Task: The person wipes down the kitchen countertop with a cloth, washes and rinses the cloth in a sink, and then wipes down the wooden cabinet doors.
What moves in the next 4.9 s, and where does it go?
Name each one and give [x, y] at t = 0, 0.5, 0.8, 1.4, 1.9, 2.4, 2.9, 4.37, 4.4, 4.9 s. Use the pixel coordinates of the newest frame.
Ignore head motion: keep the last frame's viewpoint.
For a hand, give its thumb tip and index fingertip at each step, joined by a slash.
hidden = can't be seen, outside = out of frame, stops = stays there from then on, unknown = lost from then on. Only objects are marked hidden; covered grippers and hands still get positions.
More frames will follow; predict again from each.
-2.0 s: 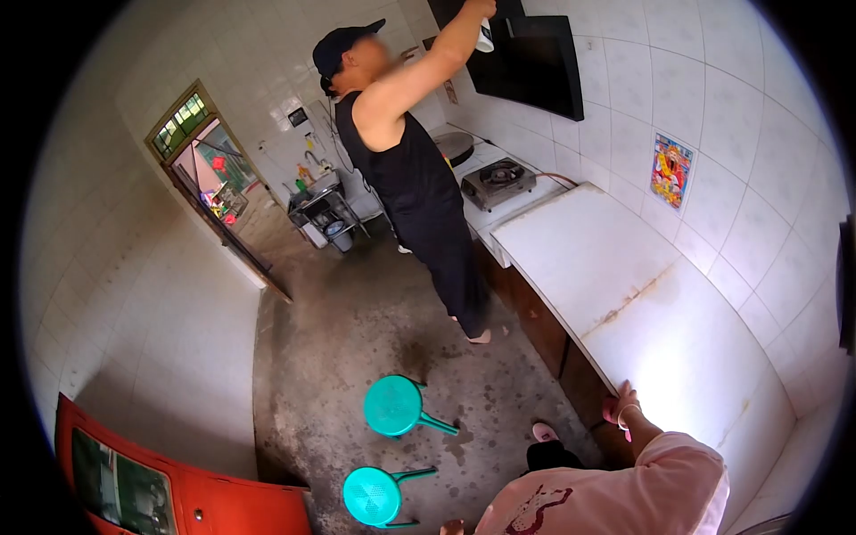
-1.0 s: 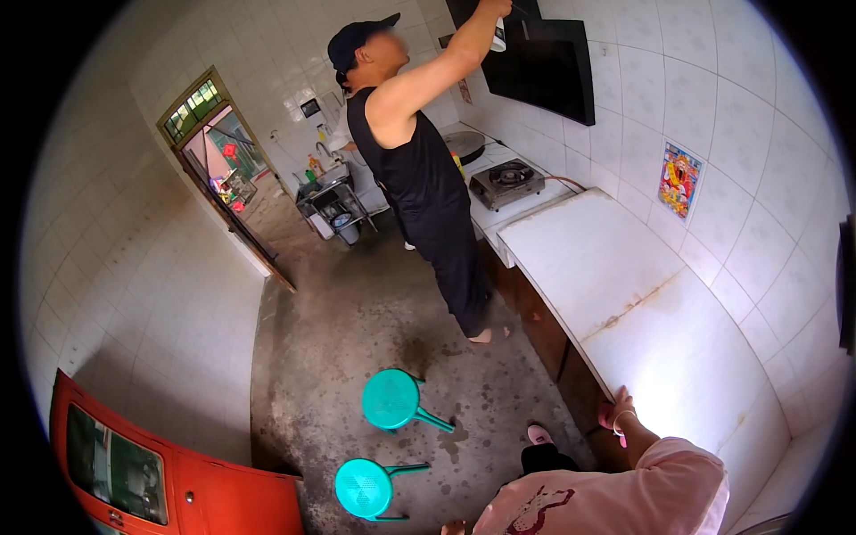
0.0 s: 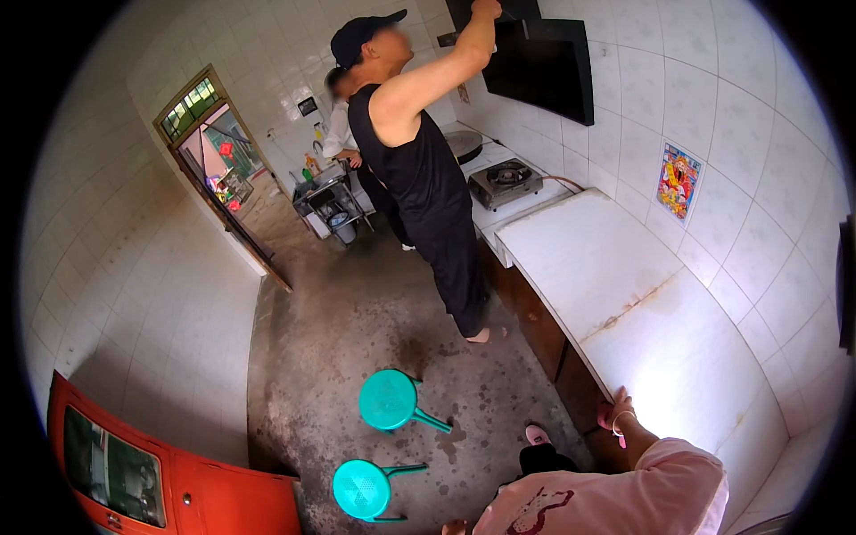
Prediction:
pink-red cloth with black backing: [606, 417] [605, 416] [606, 417] [606, 416] [606, 417] [607, 417] [607, 418] [606, 423] [606, 425] [545, 352]
left hand: [462, 515]/[459, 509] [459, 519]/[455, 511] [465, 518]/[462, 514] [465, 518]/[462, 505] [466, 522]/[462, 520] [461, 520]/[456, 513] [467, 518]/[464, 518] [467, 510]/[465, 509] [466, 506]/[464, 506] [430, 446]/[434, 449]
right hand: [603, 411]/[626, 386] [601, 417]/[622, 386] [614, 392]/[619, 389] [602, 409]/[624, 389] [604, 408]/[622, 387] [604, 402]/[621, 389] [604, 397]/[622, 392] [604, 395]/[622, 390] [604, 394]/[620, 392] [540, 349]/[549, 332]

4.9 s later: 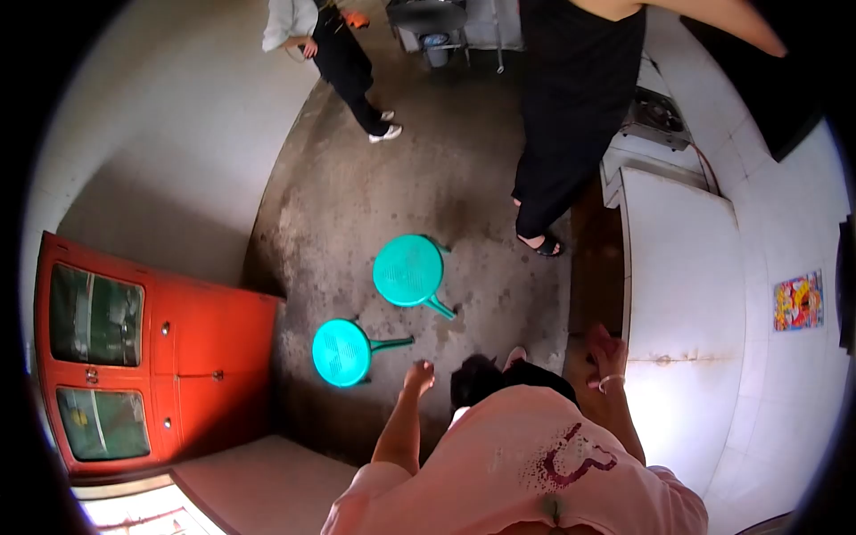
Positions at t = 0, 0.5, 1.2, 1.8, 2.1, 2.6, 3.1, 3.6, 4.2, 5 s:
pink-red cloth with black backing: [597, 350] [515, 221] [462, 92] [462, 31] outside outside outside outside outside outside
left hand: [431, 364]/[432, 368] [423, 332]/[422, 335] [398, 104]/[402, 108] [372, 110]/[372, 112] [380, 34]/[387, 38] outside outside outside outside outside
right hand: [595, 345]/[613, 333] [522, 192]/[509, 198] [471, 80]/[468, 85] [460, 24]/[467, 30] outside outside outside outside outside outside

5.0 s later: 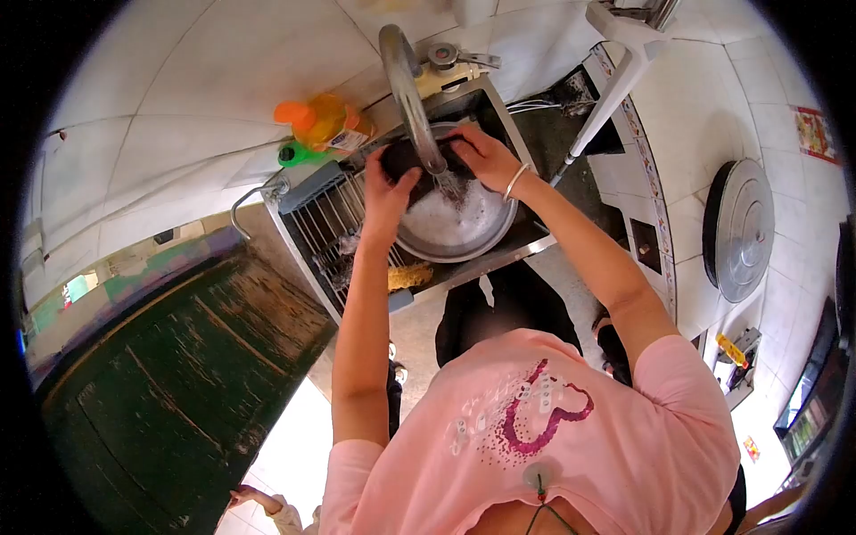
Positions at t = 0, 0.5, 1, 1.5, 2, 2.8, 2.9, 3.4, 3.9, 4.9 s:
pink-red cloth with black backing: [425, 160] [451, 162] [445, 173] [460, 176] [466, 175] [440, 182] [454, 200] [441, 195] [453, 190] [452, 171]
left hand: [411, 164]/[400, 147] [426, 166]/[420, 149] [428, 154]/[435, 149] [442, 150]/[450, 147] [463, 175]/[454, 158] [475, 187]/[467, 184] [436, 165]/[424, 164] [476, 209]/[455, 191] [444, 175]/[448, 181] [437, 176]/[429, 156]
right hand: [456, 143]/[447, 134] [457, 156]/[446, 137] [528, 194]/[517, 195] [526, 199]/[513, 197] [468, 174]/[451, 159] [463, 159]/[447, 157] [455, 164]/[435, 166] [457, 163]/[434, 166] [449, 161]/[445, 166] [481, 160]/[474, 139]

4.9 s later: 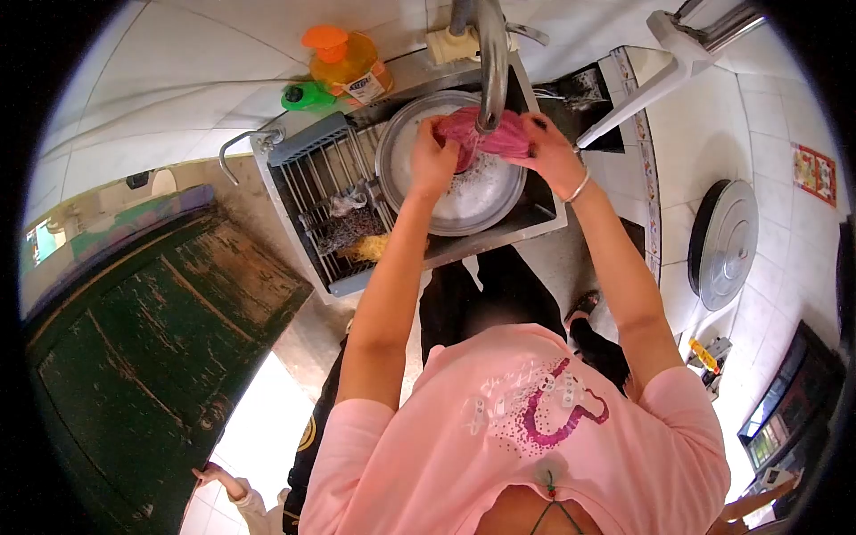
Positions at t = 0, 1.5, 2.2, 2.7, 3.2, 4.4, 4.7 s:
pink-red cloth with black backing: [481, 136] [476, 167] [476, 189] [462, 170] [486, 180] [455, 160] [489, 157]
left hand: [463, 139]/[457, 117] [499, 154]/[498, 162] [478, 206]/[457, 183] [469, 192]/[443, 170] [485, 196]/[472, 152] [453, 140]/[450, 126] [492, 174]/[494, 151]
right hand: [519, 129]/[510, 108] [491, 149]/[478, 134] [490, 209]/[480, 198] [485, 166]/[480, 143] [515, 188]/[506, 168] [522, 186]/[522, 157] [509, 121]/[488, 121]

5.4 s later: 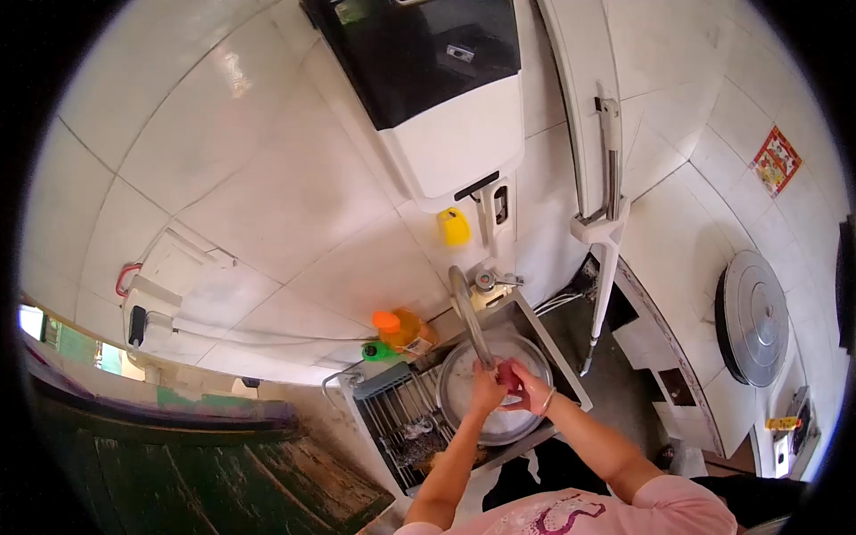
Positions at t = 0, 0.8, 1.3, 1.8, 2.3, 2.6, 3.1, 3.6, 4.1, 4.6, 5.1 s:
pink-red cloth with black backing: [508, 380] [499, 394] [490, 383] [502, 390] [503, 390] [506, 405] [497, 421] [479, 445] [478, 456] [471, 457] [467, 462]
left hand: [508, 377]/[500, 361] [495, 398]/[494, 376] [481, 368]/[506, 373] [492, 368]/[520, 369] [515, 394]/[511, 397] [511, 409]/[499, 404] [508, 430]/[479, 421] [491, 455]/[468, 446] [491, 464]/[467, 458] [486, 462]/[460, 459] [478, 469]/[454, 466]
right hand: [512, 363]/[511, 357] [499, 403]/[489, 382] [500, 368]/[492, 356] [512, 370]/[497, 367] [507, 383]/[502, 378] [519, 403]/[516, 401] [517, 295]/[521, 279] [503, 286]/[510, 278] [495, 294]/[506, 290] [524, 346]/[527, 333] [542, 347]/[537, 333]

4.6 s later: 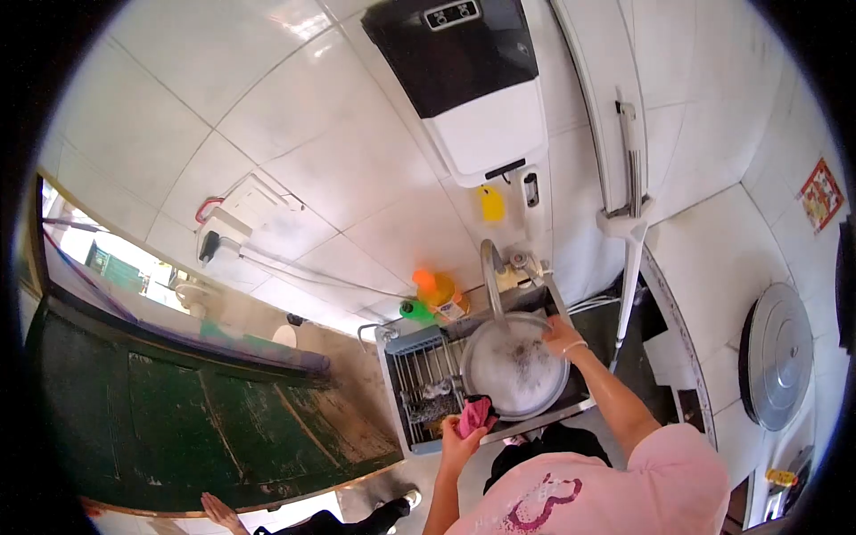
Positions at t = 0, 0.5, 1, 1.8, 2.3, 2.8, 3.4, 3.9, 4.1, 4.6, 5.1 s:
pink-red cloth with black backing: [473, 416] [468, 421] [430, 436] [417, 449] [414, 448] [415, 447] [410, 433] [422, 439] [440, 439] [487, 455] [497, 462]
left hand: [484, 423]/[463, 416] [476, 428]/[457, 422] [436, 442]/[421, 435] [423, 452]/[411, 446] [418, 451]/[406, 445] [420, 451]/[410, 446] [394, 437]/[411, 421] [413, 444]/[418, 430] [435, 449]/[434, 431] [474, 481]/[472, 452] [473, 482]/[469, 471]
right hand: [544, 326]/[550, 316] [555, 325]/[554, 313] [503, 205]/[511, 147] [485, 179]/[486, 115] [495, 176]/[494, 115] [560, 292]/[566, 275] [571, 391]/[570, 393] [529, 409]/[528, 411] [483, 423]/[475, 426] [509, 437]/[491, 432] [506, 436]/[495, 435]

